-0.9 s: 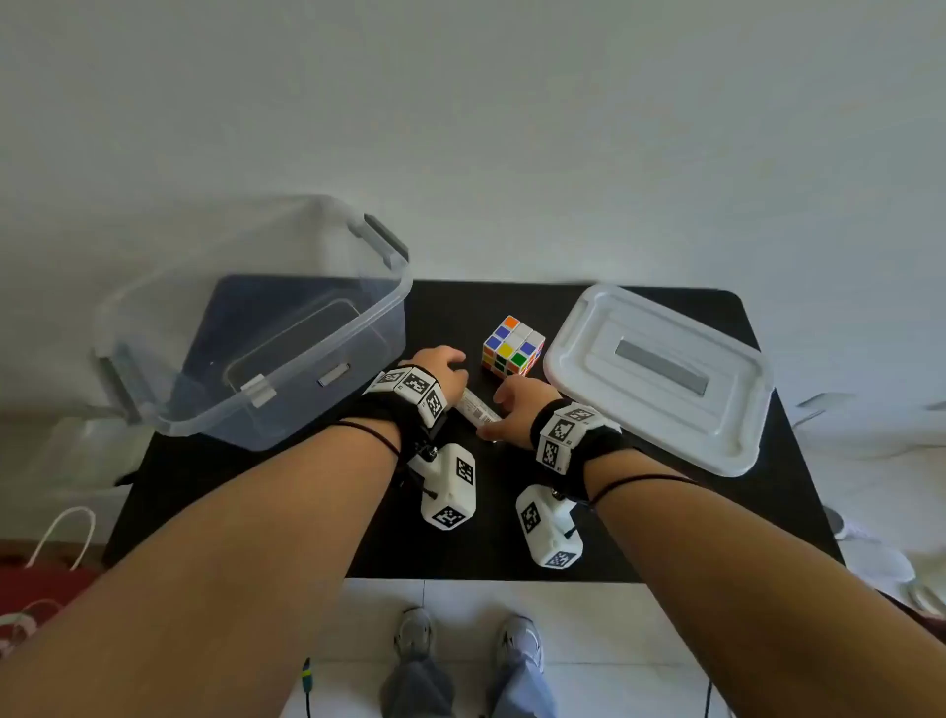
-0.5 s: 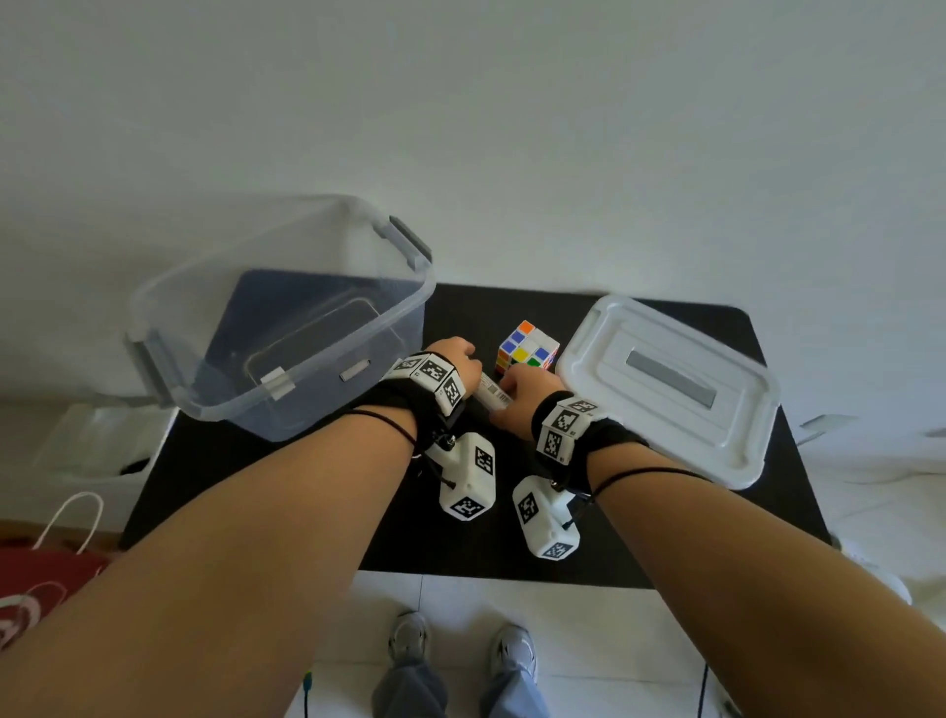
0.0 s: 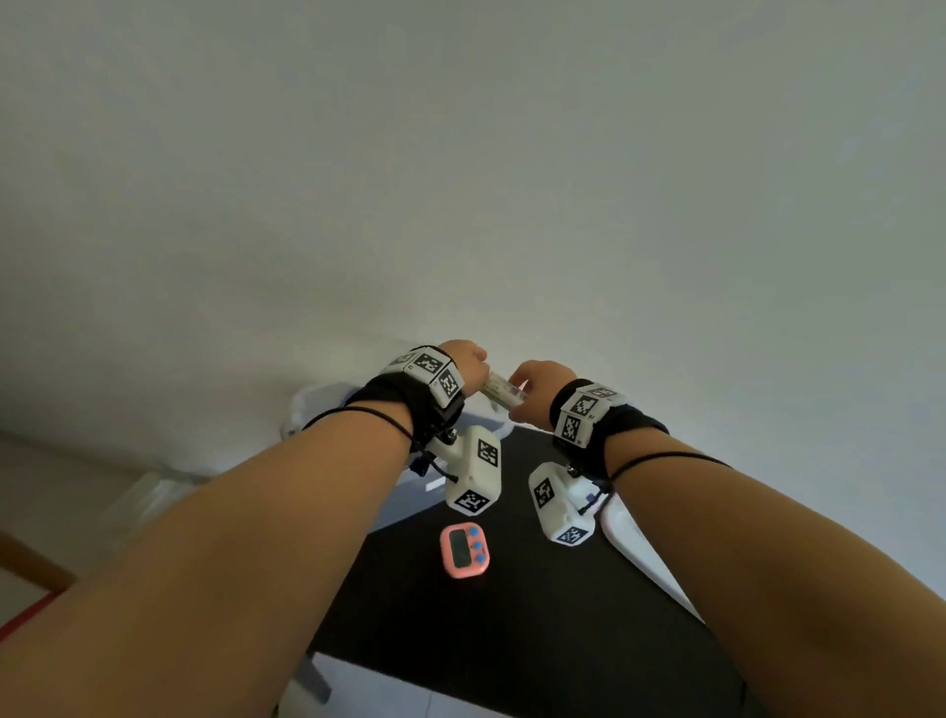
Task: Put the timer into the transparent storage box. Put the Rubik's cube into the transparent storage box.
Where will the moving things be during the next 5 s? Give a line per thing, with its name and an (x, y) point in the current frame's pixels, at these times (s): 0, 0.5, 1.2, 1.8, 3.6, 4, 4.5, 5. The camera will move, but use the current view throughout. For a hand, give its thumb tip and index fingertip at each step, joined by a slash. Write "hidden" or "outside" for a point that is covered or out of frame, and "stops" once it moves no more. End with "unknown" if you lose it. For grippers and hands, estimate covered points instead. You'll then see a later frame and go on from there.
small white and green carton: (501, 389) (409, 455) (417, 477) (425, 496) stops
pink digital timer: (464, 549) (464, 549) (464, 549) (471, 547) (400, 474) stops
Rubik's cube: (582, 496) (582, 496) (582, 496) (582, 496) (582, 496) (582, 496) (583, 494) (575, 369)
left hand: (480, 365)/(481, 357) (381, 470)/(369, 474) (484, 458)/(494, 481) (459, 534)/(469, 545) (455, 392)/(458, 394) (572, 408)/(580, 418) (572, 493)/(557, 500) (561, 374)/(552, 373)
right hand: (513, 414)/(510, 391) (434, 445)/(414, 444) (511, 448)/(508, 445) (480, 545)/(483, 521) (474, 394)/(465, 394) (586, 442)/(587, 435) (570, 511)/(587, 496) (563, 388)/(589, 360)

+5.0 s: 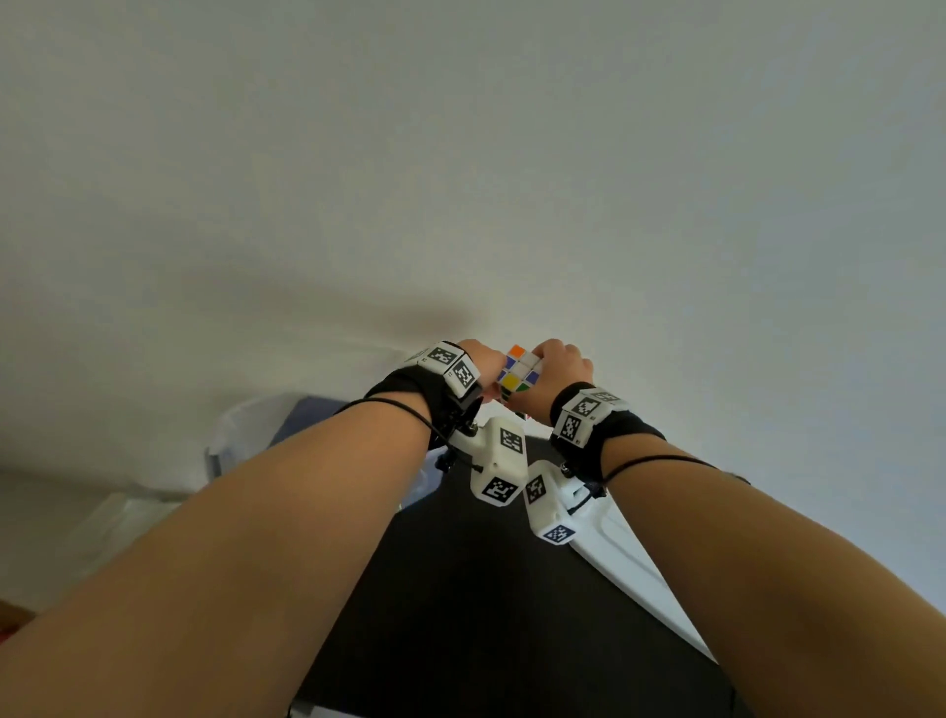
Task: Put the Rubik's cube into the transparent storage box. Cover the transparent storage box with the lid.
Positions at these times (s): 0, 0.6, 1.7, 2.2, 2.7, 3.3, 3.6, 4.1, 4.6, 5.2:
Rubik's cube: (517, 372) (387, 407) (410, 446) (410, 446) (410, 446) hidden hidden hidden hidden hidden
white lid with grey handle: (636, 570) (636, 570) (636, 570) (706, 553) (697, 534) (509, 418) (367, 415) (314, 427) (349, 425) (509, 435)
transparent storage box: (318, 437) (318, 437) (318, 437) (318, 437) (318, 437) (318, 437) (318, 437) (318, 437) (379, 482) (508, 493)
left hand: (499, 379)/(493, 378) (370, 379)/(371, 404) (592, 407)/(576, 439) (633, 521)/(588, 515) (615, 476)/(596, 525) (407, 412)/(380, 422) (276, 466)/(276, 472) (254, 502)/(252, 507) (264, 500)/(252, 491) (418, 442)/(408, 409)
right hand: (501, 395)/(531, 362) (369, 428)/(400, 403) (619, 467)/(626, 452) (747, 620)/(779, 607) (742, 576)/(772, 569) (567, 415)/(598, 392) (451, 395)/(476, 357) (417, 409)/(420, 382) (456, 421)/(464, 397) (609, 470)/(635, 460)

